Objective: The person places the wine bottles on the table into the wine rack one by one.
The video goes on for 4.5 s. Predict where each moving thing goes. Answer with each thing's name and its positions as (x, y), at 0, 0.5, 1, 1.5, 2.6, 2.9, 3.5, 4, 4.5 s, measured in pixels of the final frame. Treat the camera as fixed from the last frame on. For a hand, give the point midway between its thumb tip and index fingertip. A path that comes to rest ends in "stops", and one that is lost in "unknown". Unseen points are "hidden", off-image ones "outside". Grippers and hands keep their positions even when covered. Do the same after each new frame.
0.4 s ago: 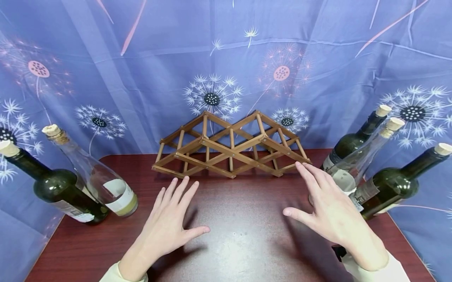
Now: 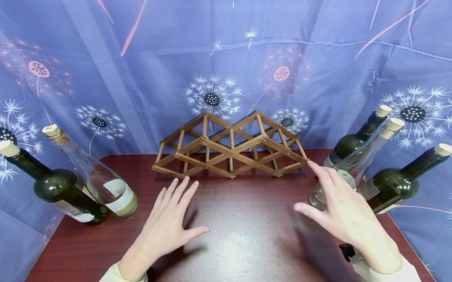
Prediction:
clear glass wine bottle with cork: (352, 168) (352, 168) (352, 168) (352, 168) (350, 167) (347, 167) (338, 169) (321, 175) (306, 181)
right hand: (304, 183) (326, 180) (342, 175) (359, 167) (355, 164) (353, 165) (341, 165) (325, 170) (310, 176)

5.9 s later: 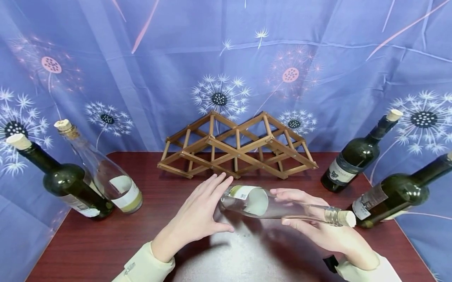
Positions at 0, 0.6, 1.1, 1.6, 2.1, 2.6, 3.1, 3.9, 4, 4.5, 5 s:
clear glass wine bottle with cork: (273, 204) (265, 216) (261, 221) (259, 221) (254, 216) (249, 215) (245, 215) (240, 213) (240, 213) (241, 214) (244, 214)
left hand: (235, 204) (236, 208) (236, 212) (235, 214) (228, 209) (223, 206) (219, 205) (214, 205) (214, 205) (218, 208) (220, 206)
right hand: (282, 211) (278, 226) (278, 230) (279, 230) (278, 223) (280, 213) (284, 206) (269, 220) (267, 220) (260, 218) (259, 218)

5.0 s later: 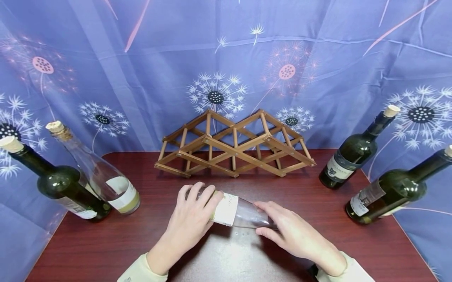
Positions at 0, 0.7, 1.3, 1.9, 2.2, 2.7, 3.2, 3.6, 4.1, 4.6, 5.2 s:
clear glass wine bottle with cork: (242, 213) (252, 207) (267, 203) (284, 199) (292, 197) (304, 195) (312, 195) (316, 193) (318, 192) (317, 190) (312, 191)
left hand: (218, 205) (217, 201) (209, 198) (201, 197) (199, 197) (195, 198) (193, 199) stops
right hand: (257, 217) (271, 213) (287, 212) (304, 210) (312, 209) (324, 210) (332, 211) (336, 211) (337, 210) (336, 209) (331, 210)

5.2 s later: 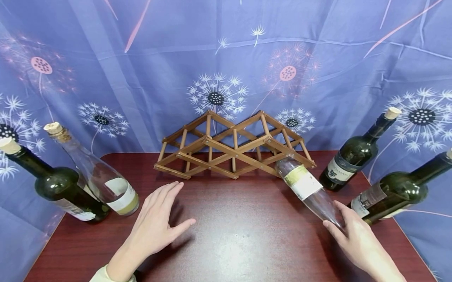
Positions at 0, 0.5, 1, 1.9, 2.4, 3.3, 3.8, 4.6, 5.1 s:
clear glass wine bottle with cork: (313, 193) (307, 192) (299, 188) (292, 181) (290, 178) (288, 173) stops
right hand: (331, 212) (323, 213) (312, 206) (302, 194) (300, 189) (296, 182) (296, 181) (300, 179) (314, 177)

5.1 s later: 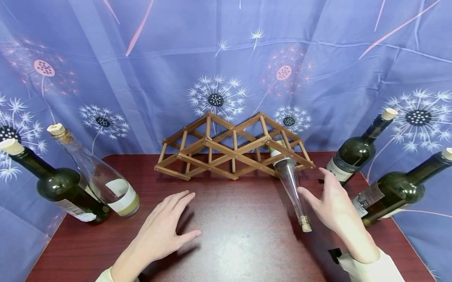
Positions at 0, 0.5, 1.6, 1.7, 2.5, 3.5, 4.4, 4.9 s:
dark green wine bottle with grey and white label: (393, 192) (393, 192) (393, 192) (393, 192) (393, 192) (391, 192) (392, 185) (389, 180)
right hand: (313, 177) (333, 176) (390, 176) (394, 176) (426, 171) (415, 171) (418, 165) (420, 159)

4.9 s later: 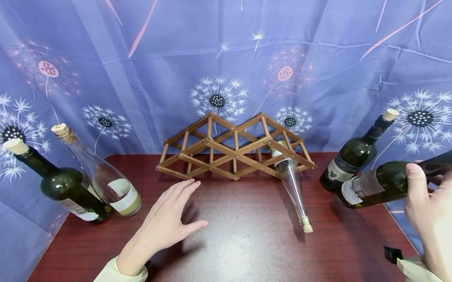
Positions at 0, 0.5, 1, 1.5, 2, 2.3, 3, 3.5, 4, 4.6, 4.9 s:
dark green wine bottle with grey and white label: (390, 180) (388, 177) (374, 174) (349, 174) (317, 180) (301, 182) (279, 187) (270, 191) (261, 193) (252, 195) (247, 196)
left hand: (206, 202) (207, 202) (207, 201) (212, 203) (216, 206) (222, 206) (234, 206) (238, 204) (234, 200) (225, 201) (221, 203)
right hand: (422, 160) (417, 159) (406, 158) (378, 157) (343, 161) (327, 165) (306, 173) (296, 176) (286, 180) (297, 178) (302, 175)

